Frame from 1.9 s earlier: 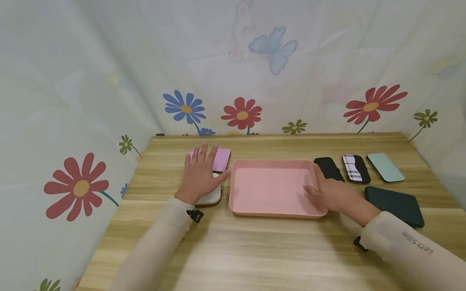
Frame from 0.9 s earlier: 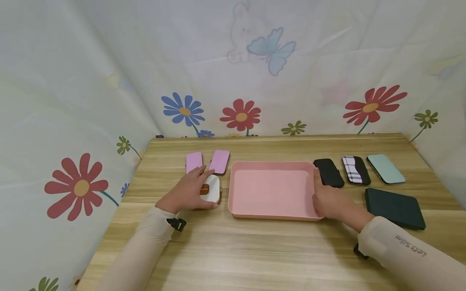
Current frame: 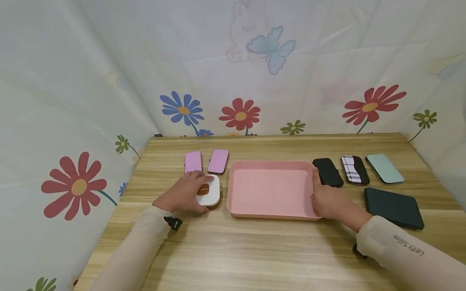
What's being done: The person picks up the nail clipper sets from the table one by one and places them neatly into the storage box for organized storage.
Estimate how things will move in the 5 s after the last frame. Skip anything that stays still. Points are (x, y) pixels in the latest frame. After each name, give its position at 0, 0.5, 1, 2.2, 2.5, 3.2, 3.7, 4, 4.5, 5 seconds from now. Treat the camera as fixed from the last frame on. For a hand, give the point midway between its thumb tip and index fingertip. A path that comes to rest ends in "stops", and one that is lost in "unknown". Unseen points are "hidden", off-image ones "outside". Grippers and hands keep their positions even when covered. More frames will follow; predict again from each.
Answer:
white square case with brown label: (207, 192) (214, 184) (229, 178) (250, 179) (252, 178) (251, 182) stops
left hand: (216, 192) (224, 186) (238, 181) (259, 180) (261, 179) (260, 184) (259, 185) (258, 184) (258, 184) (255, 179)

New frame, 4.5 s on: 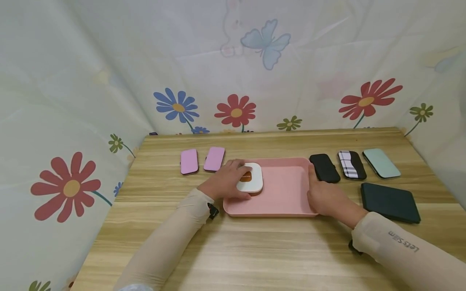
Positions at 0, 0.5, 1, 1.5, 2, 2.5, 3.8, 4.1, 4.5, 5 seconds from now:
pink nail clipper case: (214, 159) (214, 159) (214, 159) (214, 159) (217, 158) (217, 161) (215, 156) (229, 161) (245, 165) (260, 166)
left hand: (255, 182) (251, 176) (234, 155) (228, 154) (227, 160) (228, 163) (224, 159) (238, 163) (252, 167) (266, 168)

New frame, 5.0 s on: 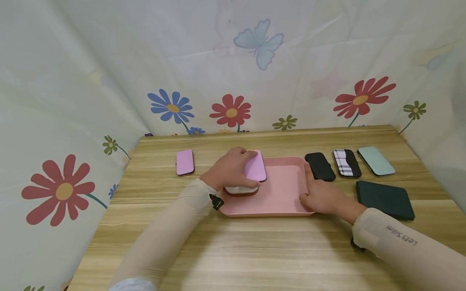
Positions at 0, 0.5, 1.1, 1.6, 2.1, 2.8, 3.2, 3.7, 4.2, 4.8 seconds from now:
pink nail clipper case: (255, 167) (275, 171) (288, 178) (295, 180) stops
left hand: (262, 168) (280, 173) (293, 179) (298, 183) (300, 184) (301, 182) (299, 180) (279, 163) (245, 153) (211, 156)

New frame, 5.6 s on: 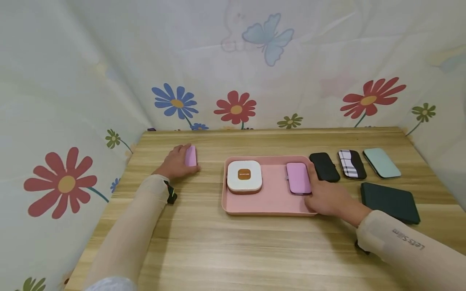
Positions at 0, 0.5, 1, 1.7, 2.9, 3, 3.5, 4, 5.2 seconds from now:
pink nail clipper case: (189, 157) (192, 164) (194, 170) (203, 170) (258, 171) (263, 172) (276, 176) (279, 179) (280, 179)
left hand: (200, 156) (201, 164) (202, 171) (211, 169) (266, 173) (271, 173) (283, 177) (285, 180) (287, 181)

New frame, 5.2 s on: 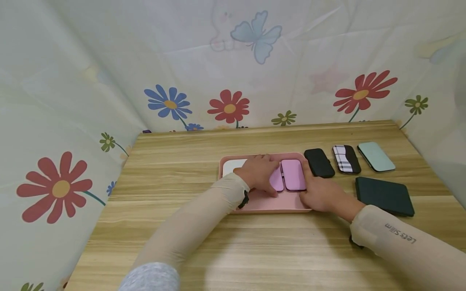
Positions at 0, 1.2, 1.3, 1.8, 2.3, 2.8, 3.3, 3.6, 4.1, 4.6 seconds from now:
left hand: (282, 178) (272, 174) (271, 174) (259, 172) (242, 169) (230, 174) (227, 177) stops
right hand: (304, 174) (304, 174) (304, 173) (304, 173) (304, 174) (303, 173) (303, 173) (302, 173) (302, 173) (312, 159)

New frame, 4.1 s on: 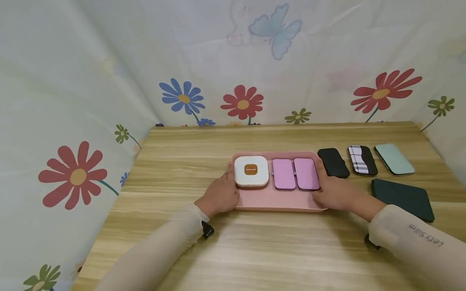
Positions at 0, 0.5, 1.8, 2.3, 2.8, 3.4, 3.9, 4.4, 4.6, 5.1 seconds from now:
small black nail clipper case: (333, 162) (333, 162) (337, 169) (338, 164) (321, 162) (310, 170) (307, 173) stops
right hand: (315, 173) (327, 159) (330, 169) (329, 161) (315, 161) (304, 171) (302, 175) (302, 176) (303, 177) (318, 166)

